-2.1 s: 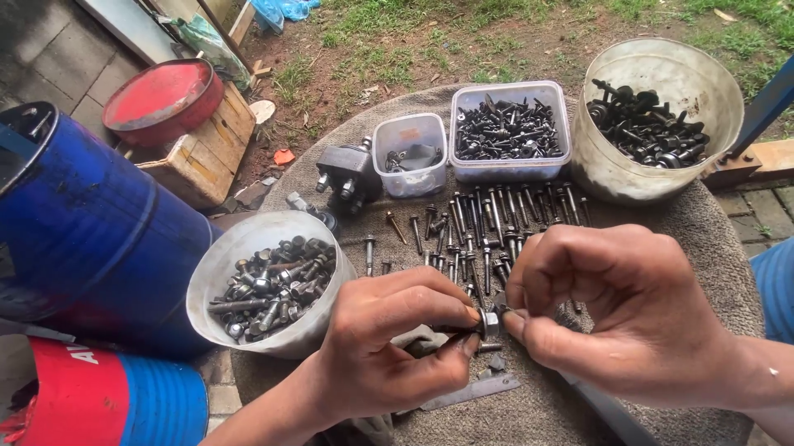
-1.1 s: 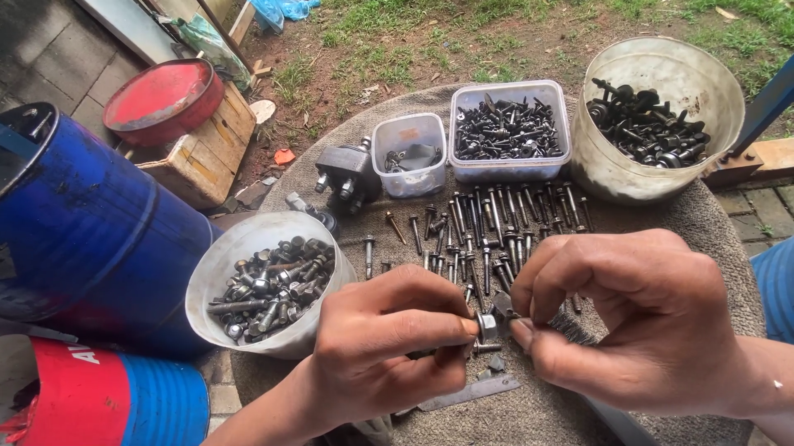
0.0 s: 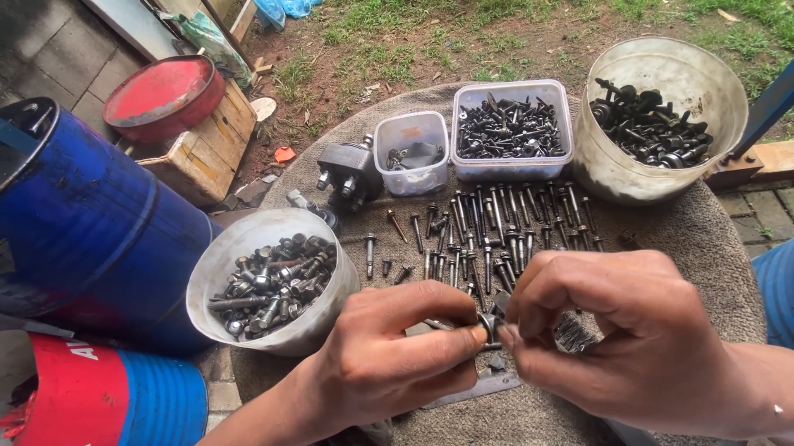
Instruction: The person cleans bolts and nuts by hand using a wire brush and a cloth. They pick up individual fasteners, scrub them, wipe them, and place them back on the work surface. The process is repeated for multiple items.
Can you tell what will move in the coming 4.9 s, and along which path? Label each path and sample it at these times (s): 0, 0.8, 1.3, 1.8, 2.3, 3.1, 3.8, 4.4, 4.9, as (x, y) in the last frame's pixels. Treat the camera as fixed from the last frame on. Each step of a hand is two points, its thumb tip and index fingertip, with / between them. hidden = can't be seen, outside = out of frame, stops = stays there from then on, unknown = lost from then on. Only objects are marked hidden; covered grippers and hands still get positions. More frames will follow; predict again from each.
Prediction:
silver hex flange bolt: (485, 327) (489, 329) (490, 335) (488, 332) (488, 322) (487, 307) (479, 308) (490, 330) (492, 333)
small gray sandpaper piece: (502, 306) hidden hidden (503, 305) (506, 309) (502, 295) hidden hidden (507, 322)
left hand: (483, 355)/(479, 335) (479, 375)/(477, 345) (482, 370)/(474, 351) (479, 358)/(473, 332) (478, 330)/(484, 302) (475, 326)/(484, 286) (471, 326)/(474, 288) (475, 336)/(488, 314) (477, 339)/(491, 317)
right hand: (495, 334)/(538, 341) (506, 326)/(523, 333) (505, 345)/(528, 352) (504, 330)/(533, 333) (510, 322)/(513, 309) (516, 308)/(510, 296) (513, 316)/(504, 302) (508, 328)/(524, 333) (512, 332)/(535, 342)

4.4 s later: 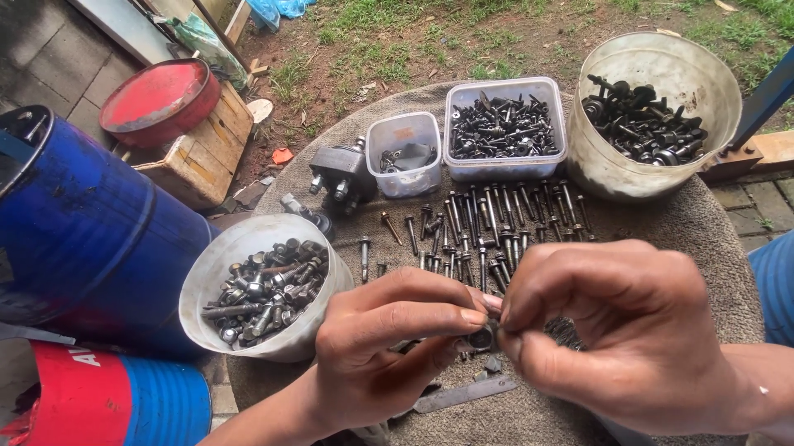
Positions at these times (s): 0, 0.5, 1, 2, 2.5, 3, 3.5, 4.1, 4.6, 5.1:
silver hex flange bolt: (479, 337) (481, 341) (475, 334) (492, 342) (483, 342) (483, 318) (486, 324) (473, 323) (479, 317) (474, 305)
small gray sandpaper piece: hidden (498, 328) (505, 335) (510, 320) (516, 322) (510, 321) (505, 319) (508, 302) (500, 329) (497, 313)
left hand: (464, 343)/(477, 321) (466, 347)/(479, 325) (468, 342)/(477, 316) (477, 344)/(499, 324) (471, 343)/(488, 317) (455, 345)/(491, 333) (462, 349)/(496, 346) (483, 337)/(481, 310) (469, 346)/(485, 329) (464, 328)/(485, 312)
right hand: (498, 334)/(514, 338) (503, 337)/(526, 348) (506, 336)/(540, 337) (507, 324)/(540, 332) (519, 319)/(560, 317) (498, 343)/(530, 344) (503, 330)/(540, 333) (510, 299)/(548, 298) (501, 330)/(535, 336) (496, 322)/(518, 328)

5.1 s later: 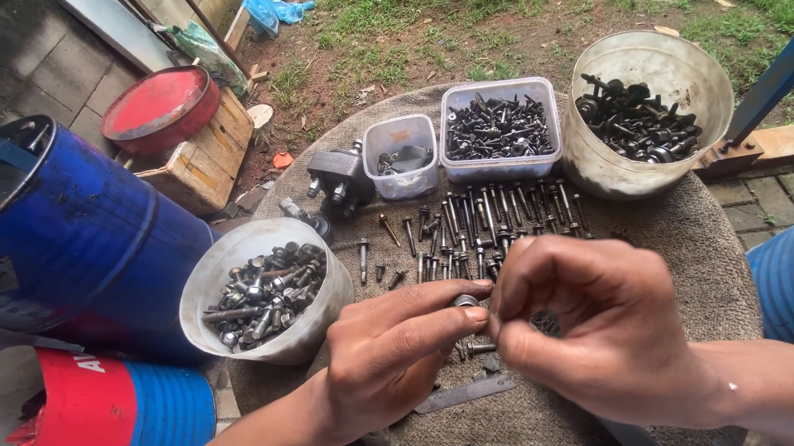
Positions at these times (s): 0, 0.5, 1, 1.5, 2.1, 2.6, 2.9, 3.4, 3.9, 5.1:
silver hex flange bolt: (465, 304) (470, 309) (470, 346) (469, 319) (471, 316) (466, 315) (470, 314) (475, 324) (466, 331) (470, 312)
small gray sandpaper piece: (489, 312) (487, 298) (497, 313) (487, 326) (484, 333) (490, 326) (487, 315) (493, 312) (492, 302) (488, 304)
left hand: (456, 327)/(476, 310) (463, 333)/(481, 319) (456, 335)/(469, 332) (463, 342)/(469, 335) (458, 337)/(470, 330) (453, 333)/(461, 324) (459, 344)/(469, 327) (463, 347)/(474, 335) (477, 349)/(463, 336) (454, 335)/(474, 319)
right hand: (488, 321)/(509, 325) (488, 298)/(520, 300) (500, 312)/(543, 312) (488, 328)/(522, 331) (482, 334)/(518, 342) (494, 327)/(531, 328) (487, 314)/(517, 316) (488, 318)/(524, 319) (494, 302)/(528, 300) (480, 304)/(518, 315)

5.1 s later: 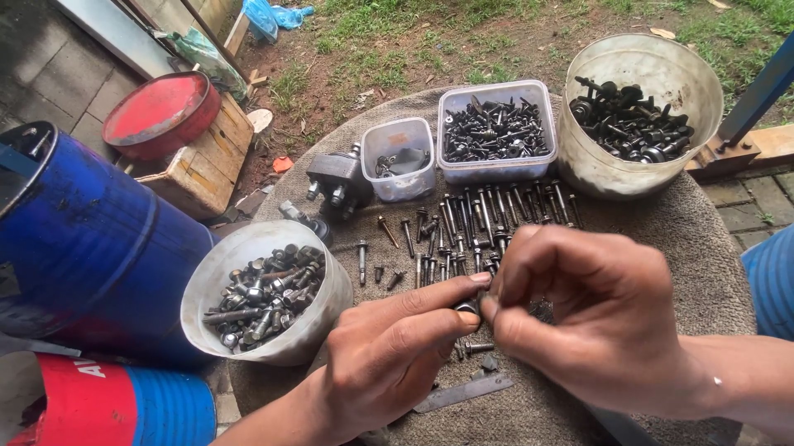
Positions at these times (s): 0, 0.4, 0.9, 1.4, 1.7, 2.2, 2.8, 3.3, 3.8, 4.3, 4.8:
silver hex flange bolt: (466, 310) (466, 313) (459, 318) (468, 320) (469, 338) (481, 372) (487, 372) (439, 293) (458, 289) (472, 292) (463, 281)
small gray sandpaper piece: (484, 301) (490, 285) (483, 321) (486, 316) (494, 287) (507, 350) (500, 351) (491, 330) (481, 310) (494, 274) (480, 270)
left hand: (452, 332)/(470, 316) (457, 339)/(473, 325) (445, 344)/(464, 342) (456, 339)/(474, 335) (456, 359)/(475, 363) (459, 378)/(486, 413) (469, 371)/(488, 405) (429, 313)/(437, 303) (456, 315)/(449, 266) (456, 317)/(449, 281) (443, 299)/(438, 277)
right hand: (477, 302)/(513, 311) (494, 291)/(523, 286) (488, 325)/(518, 329) (483, 326)/(511, 329) (503, 289)/(530, 288) (500, 360)/(528, 367) (502, 362)/(527, 363) (491, 334)/(498, 335) (483, 311)/(518, 304) (500, 280)/(520, 271) (484, 281)/(483, 264)

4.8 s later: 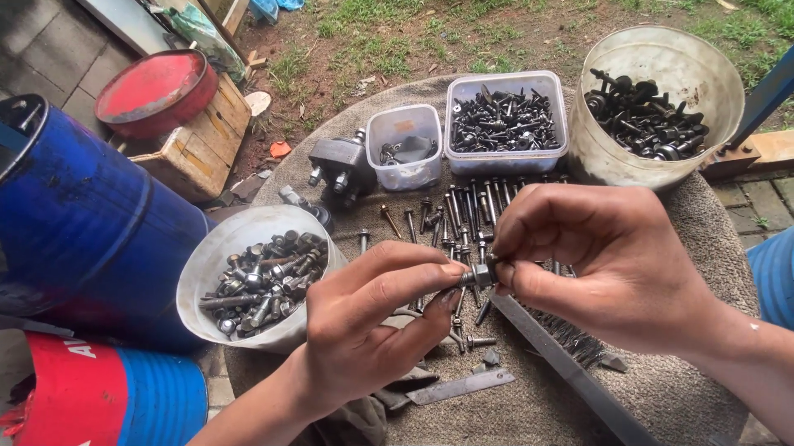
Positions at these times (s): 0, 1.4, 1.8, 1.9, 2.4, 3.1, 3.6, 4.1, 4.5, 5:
silver hex flange bolt: (476, 276) (416, 222) (425, 221) (411, 226) (411, 245) hidden hidden hidden hidden hidden
small gray sandpaper piece: (493, 265) hidden hidden hidden (471, 369) stops
flat metal blade: (462, 387) (462, 387) (443, 390) (448, 376) (480, 280) (496, 253) (495, 257) (497, 265) stops
left hand: (454, 294)/(451, 271) (432, 225)/(424, 212) (449, 230)/(438, 210) (434, 239)/(426, 213) (412, 242)/(416, 208) (413, 270)/(447, 244) (413, 268)/(452, 245) (414, 272)/(455, 255) (414, 272)/(455, 255) (415, 272)/(449, 247)
right hand: (495, 277)/(495, 260) (466, 306)/(481, 298) (468, 384)/(474, 366) (471, 388)/(470, 376) (479, 300)/(484, 268) (477, 261)/(459, 228) (480, 262)/(463, 226) (484, 271)/(465, 234) (480, 268)/(467, 239) (475, 268)/(467, 239)

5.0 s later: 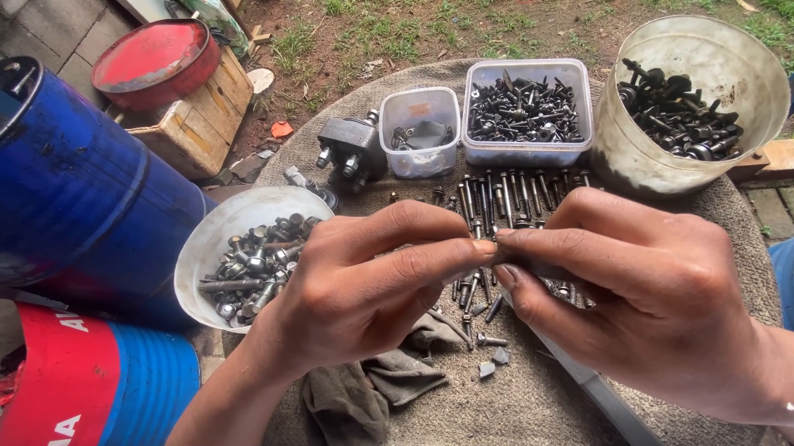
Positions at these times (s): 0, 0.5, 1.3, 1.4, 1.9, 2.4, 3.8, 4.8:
flat metal blade: (536, 265) (538, 257) (537, 262) (536, 262) (537, 258) (538, 259) (544, 259) (486, 315)
left hand: (447, 268)/(485, 243) (453, 268)/(482, 240) (458, 264)/(482, 240) (458, 261)/(481, 238) (460, 264)/(478, 235) (456, 262)/(486, 240) (464, 260)/(488, 239) (436, 208)/(427, 185)
right hand: (506, 266)/(499, 235) (511, 259)/(504, 227) (508, 261)/(502, 236) (507, 262)/(503, 234) (508, 257)/(504, 232) (507, 259)/(504, 232) (510, 259)/(507, 232) (465, 332)/(454, 316)

